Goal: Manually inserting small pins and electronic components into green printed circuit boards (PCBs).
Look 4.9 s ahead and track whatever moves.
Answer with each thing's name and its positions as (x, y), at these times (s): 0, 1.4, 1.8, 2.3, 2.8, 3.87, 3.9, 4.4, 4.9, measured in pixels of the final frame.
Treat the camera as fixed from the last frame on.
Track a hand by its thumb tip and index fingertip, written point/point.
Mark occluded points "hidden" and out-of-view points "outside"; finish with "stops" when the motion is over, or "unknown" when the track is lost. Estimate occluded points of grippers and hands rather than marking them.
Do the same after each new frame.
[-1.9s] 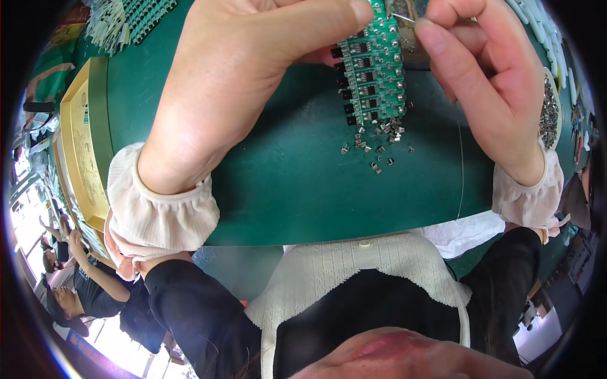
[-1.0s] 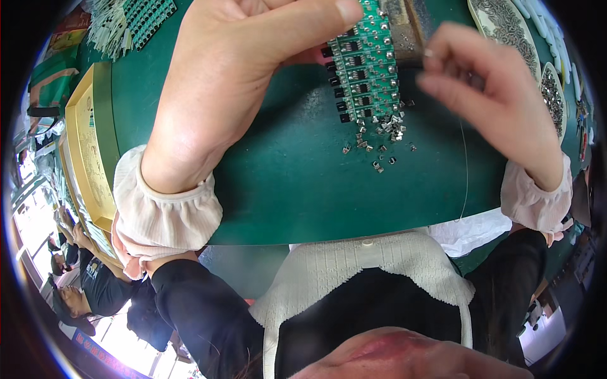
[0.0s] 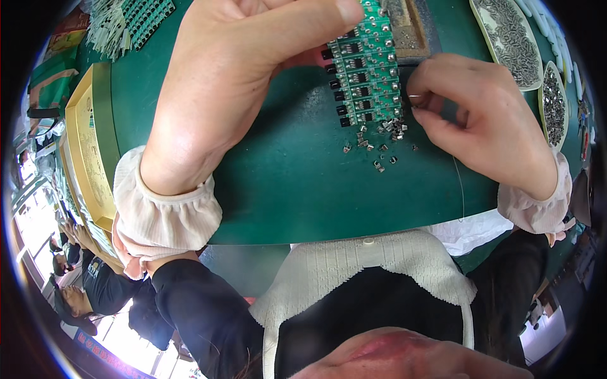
green circuit board panel: (365, 61) (364, 55) (363, 56) (361, 57) (362, 61) (364, 86) stops
thin solder wire: (457, 171) (444, 130) (440, 131) (458, 138) (459, 175) (439, 133) (439, 133) (458, 148) (460, 141)
left hand: (335, 6)/outside (338, 14)/outside (335, 6)/outside (326, 7)/outside (335, 4)/outside (352, 66)/(335, 28) (354, 65)/(337, 27) (342, 56)/(330, 24) (354, 63)/(337, 24)
right hand: (428, 108)/(420, 94) (412, 39)/(427, 30) (406, 29)/(420, 20) (422, 39)/(439, 37) (420, 118)/(412, 98) (422, 54)/(423, 46) (423, 54)/(424, 46) (420, 51)/(425, 44) (413, 43)/(422, 36)

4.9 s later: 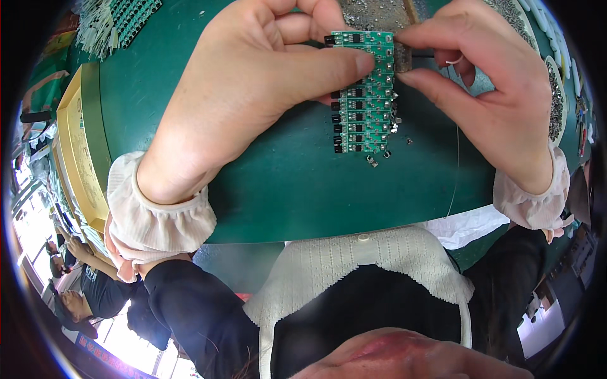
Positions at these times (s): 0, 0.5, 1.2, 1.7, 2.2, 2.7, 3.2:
green circuit board panel: (364, 92) (360, 76) (372, 74) (365, 73) (358, 80) (359, 71) (359, 80)
thin solder wire: (458, 147) (450, 149) (457, 143) (456, 147) (451, 190) (438, 184) (435, 175)
left hand: (354, 65)/(337, 24) (342, 41)/(307, 2) (342, 17)/outside (338, 21)/outside (332, 42)/(302, 8) (328, 23)/outside (333, 41)/(302, 3)
right hand: (414, 46)/(424, 40) (429, 34)/(441, 27) (422, 31)/(438, 25) (413, 35)/(432, 27) (418, 152)/(418, 136) (419, 140)/(417, 131) (420, 139)/(422, 129)

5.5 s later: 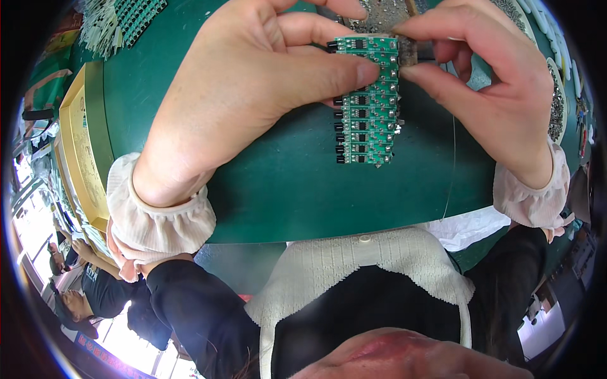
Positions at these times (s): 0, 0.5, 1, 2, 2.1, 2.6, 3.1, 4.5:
green circuit board panel: (367, 100) (364, 79) (370, 74) (368, 82) (371, 78) (373, 68) (362, 80) hidden
left hand: (349, 74)/(348, 13) (343, 52)/outside (346, 38)/outside (349, 52)/outside (355, 49)/outside (353, 40)/outside (352, 54)/(331, 4) (391, 205)/(428, 198)

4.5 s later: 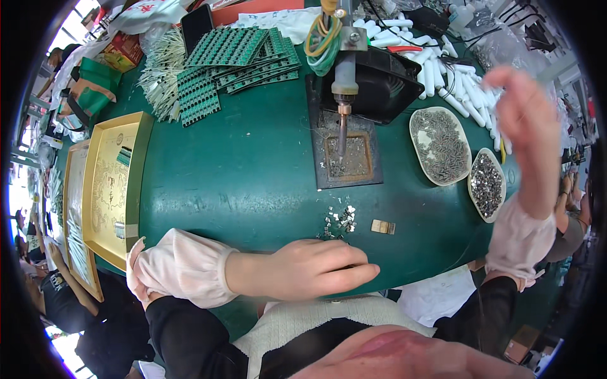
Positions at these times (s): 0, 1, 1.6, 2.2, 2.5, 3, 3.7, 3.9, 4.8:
green circuit board panel: hidden hidden hidden hidden hidden (370, 287) (338, 273) (343, 254) (343, 245)
thin solder wire: hidden (447, 135) (446, 136) (446, 138) (457, 161) (469, 196) (453, 231) (452, 230) (465, 229)
left hand: (352, 276)/(373, 270) (343, 283)/(375, 273) (344, 283)/(376, 272) (345, 283)/(376, 272) (344, 283)/(376, 272) (346, 284)/(363, 278) (317, 263)/(337, 254) (329, 248)/(347, 229) (332, 229)/(340, 219)
right hand: (524, 83)/(499, 87) (352, 6)/(362, 24) (353, 9)/(371, 24) (352, 3)/(369, 21) unknown

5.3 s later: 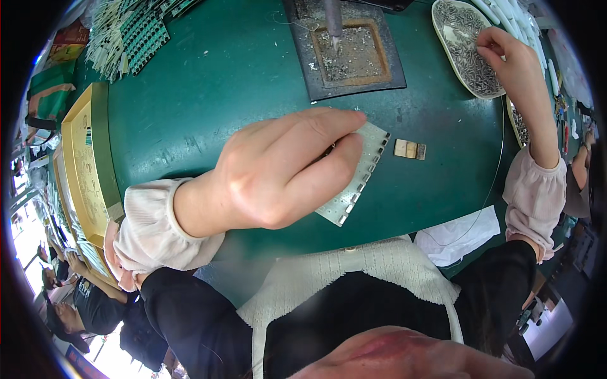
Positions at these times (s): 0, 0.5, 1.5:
thin solder wire: (501, 156) (495, 159) (433, 166)
right hand: (484, 47)/(485, 38) (458, 38)/(462, 27) (388, 99)/(390, 94)

